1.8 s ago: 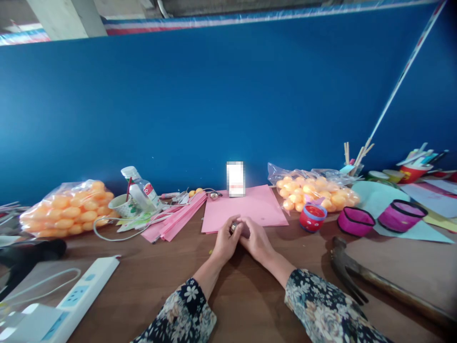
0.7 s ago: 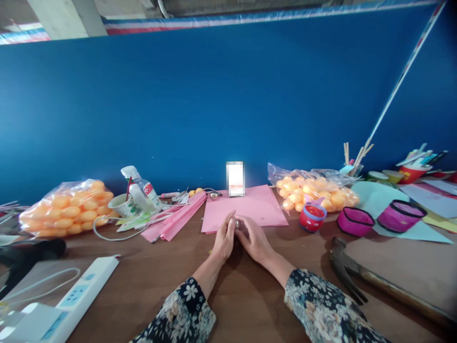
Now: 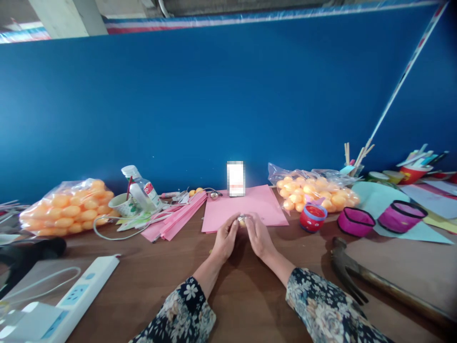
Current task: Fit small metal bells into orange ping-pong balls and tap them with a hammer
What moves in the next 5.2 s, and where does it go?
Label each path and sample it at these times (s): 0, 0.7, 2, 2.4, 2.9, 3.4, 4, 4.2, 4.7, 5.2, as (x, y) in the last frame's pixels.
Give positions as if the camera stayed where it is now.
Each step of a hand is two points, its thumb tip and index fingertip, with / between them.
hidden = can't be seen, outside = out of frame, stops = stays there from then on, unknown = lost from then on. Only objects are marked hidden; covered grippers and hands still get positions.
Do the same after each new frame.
left hand: (238, 221)/(240, 212) (239, 222)/(242, 225) (239, 222)/(239, 213) (239, 223)/(239, 212) (238, 225)/(238, 213) (239, 224)/(237, 211) (240, 223)/(241, 214) stops
right hand: (249, 218)/(244, 216) (250, 218)/(244, 228) (244, 222)/(242, 215) stops

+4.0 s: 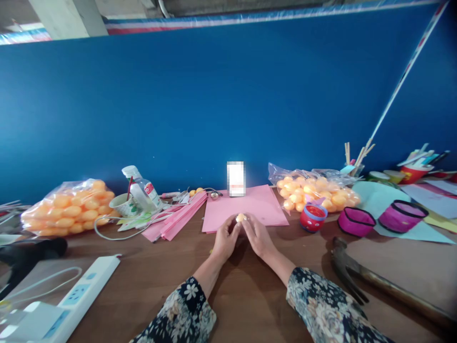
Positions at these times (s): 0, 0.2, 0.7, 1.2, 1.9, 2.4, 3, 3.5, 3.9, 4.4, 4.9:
right hand: (245, 221)/(241, 215) (245, 222)/(241, 214) (246, 221)/(240, 217) (245, 220)/(240, 217) (245, 221)/(240, 218) (247, 219)/(240, 226) (246, 220)/(240, 214) (243, 224)/(241, 213) (243, 224)/(240, 218) stops

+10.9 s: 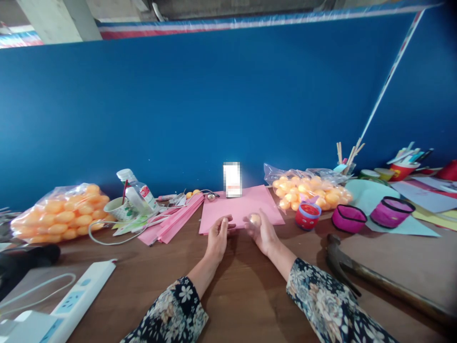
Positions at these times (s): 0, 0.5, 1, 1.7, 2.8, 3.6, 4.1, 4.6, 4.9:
small metal bell with pale orange ball: (255, 220) (256, 223) (244, 220) (252, 223) (253, 219) (246, 218) (250, 225) (246, 228) (237, 221)
left hand: (227, 219)/(231, 217) (228, 219)/(233, 218) (236, 224)/(235, 216) (232, 221)/(237, 219) (229, 219)/(234, 218) (232, 221)/(236, 218) (242, 228)/(239, 216) (248, 237)/(247, 218) (238, 230)/(238, 217)
right hand: (257, 209)/(251, 215) (260, 207)/(253, 220) (250, 213)/(245, 215) (260, 207)/(248, 221) (258, 207)/(249, 213) (252, 211)/(245, 214) (256, 209)/(246, 224) (253, 212)/(238, 224) (243, 219)/(235, 217)

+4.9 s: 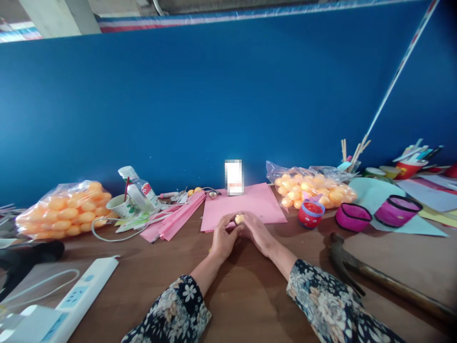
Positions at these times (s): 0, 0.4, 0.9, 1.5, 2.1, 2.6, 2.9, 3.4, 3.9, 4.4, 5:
right hand: (245, 217)/(236, 215) (237, 226)/(235, 219) (236, 227)/(237, 217) (237, 226)/(237, 218) (271, 200)/(269, 196) (265, 215)/(259, 212) (262, 215)/(260, 217) (252, 214)/(250, 216) (247, 217)/(246, 220) (244, 219)/(244, 219) (243, 219)/(241, 221)

